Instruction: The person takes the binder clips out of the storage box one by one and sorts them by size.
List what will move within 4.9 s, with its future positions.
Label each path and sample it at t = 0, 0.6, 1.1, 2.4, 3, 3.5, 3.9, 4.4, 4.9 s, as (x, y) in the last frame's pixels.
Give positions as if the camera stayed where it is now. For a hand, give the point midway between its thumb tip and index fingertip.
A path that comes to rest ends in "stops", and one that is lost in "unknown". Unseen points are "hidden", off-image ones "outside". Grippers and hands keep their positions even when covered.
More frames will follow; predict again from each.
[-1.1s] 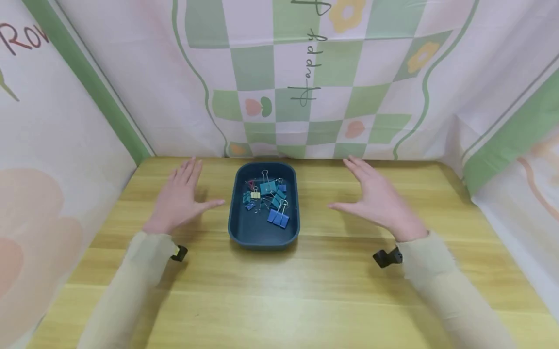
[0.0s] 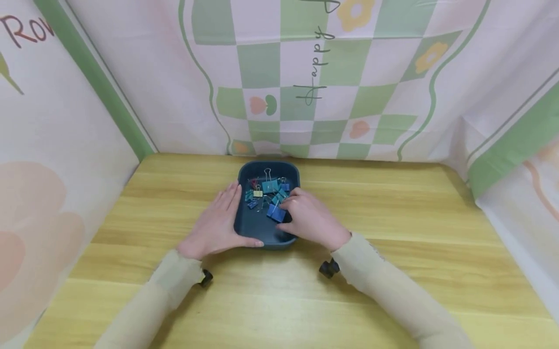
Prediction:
large blue binder clip: (276, 212) (266, 209) (263, 208) (298, 177) (324, 172) (319, 183) stops
right hand: (290, 220) (285, 219) (282, 218) (315, 181) (341, 175) (337, 186) (336, 187) (340, 169) (319, 167)

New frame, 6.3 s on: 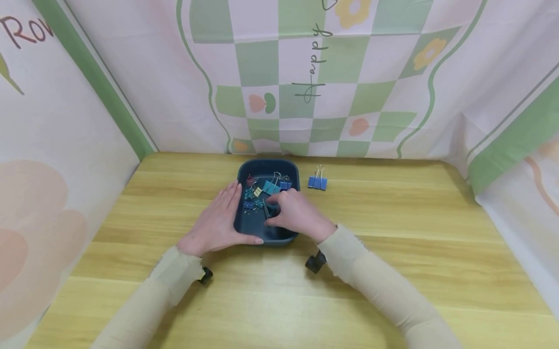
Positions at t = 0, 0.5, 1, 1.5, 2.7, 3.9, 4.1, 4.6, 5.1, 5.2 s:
large teal binder clip: (270, 209) (271, 209) (273, 204) (278, 189) (336, 157) (346, 183) stops
right hand: (276, 214) (276, 214) (281, 209) (286, 193) (351, 160) (360, 185) (360, 186) (362, 183) stops

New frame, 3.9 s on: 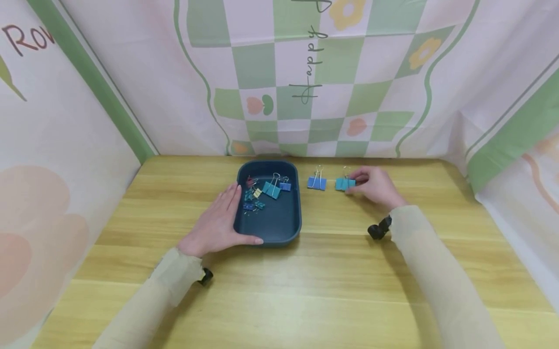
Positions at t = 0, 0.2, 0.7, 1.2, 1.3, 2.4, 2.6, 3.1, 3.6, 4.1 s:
right hand: (358, 185) (359, 186) (361, 183) (364, 183) (364, 183) (347, 149) (328, 153) (288, 177) (285, 176) (283, 176)

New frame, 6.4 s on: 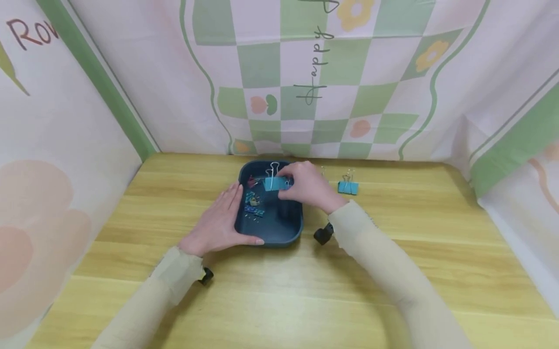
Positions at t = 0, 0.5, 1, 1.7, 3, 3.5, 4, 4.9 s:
large teal binder clip: (275, 183) (298, 165) (318, 173) (339, 197) (380, 195) (381, 190) stops
right hand: (289, 185) (314, 167) (334, 176) (355, 200) (395, 199) (396, 192) (394, 190) (372, 170)

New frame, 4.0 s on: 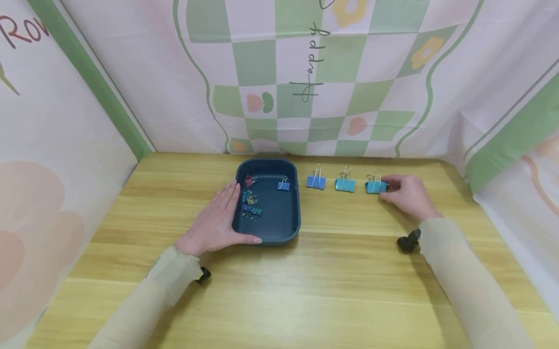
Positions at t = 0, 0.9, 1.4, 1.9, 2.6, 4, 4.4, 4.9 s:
right hand: (391, 187) (369, 168) (329, 174) (292, 182) (268, 205) (261, 169) (260, 178) (264, 181)

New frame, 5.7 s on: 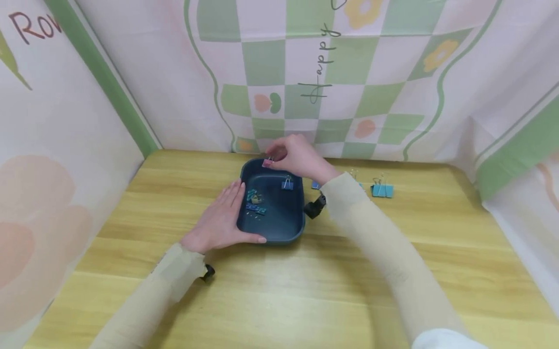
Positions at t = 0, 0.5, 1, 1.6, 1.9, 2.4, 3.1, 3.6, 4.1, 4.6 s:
small pink binder clip: (267, 163) (300, 152) (321, 165) (322, 208) (320, 211) (321, 210) (322, 211) hidden hidden hidden
right hand: (278, 160) (310, 148) (334, 162) (335, 203) (332, 209) (332, 205) (310, 171) (276, 170) (266, 177) (264, 185)

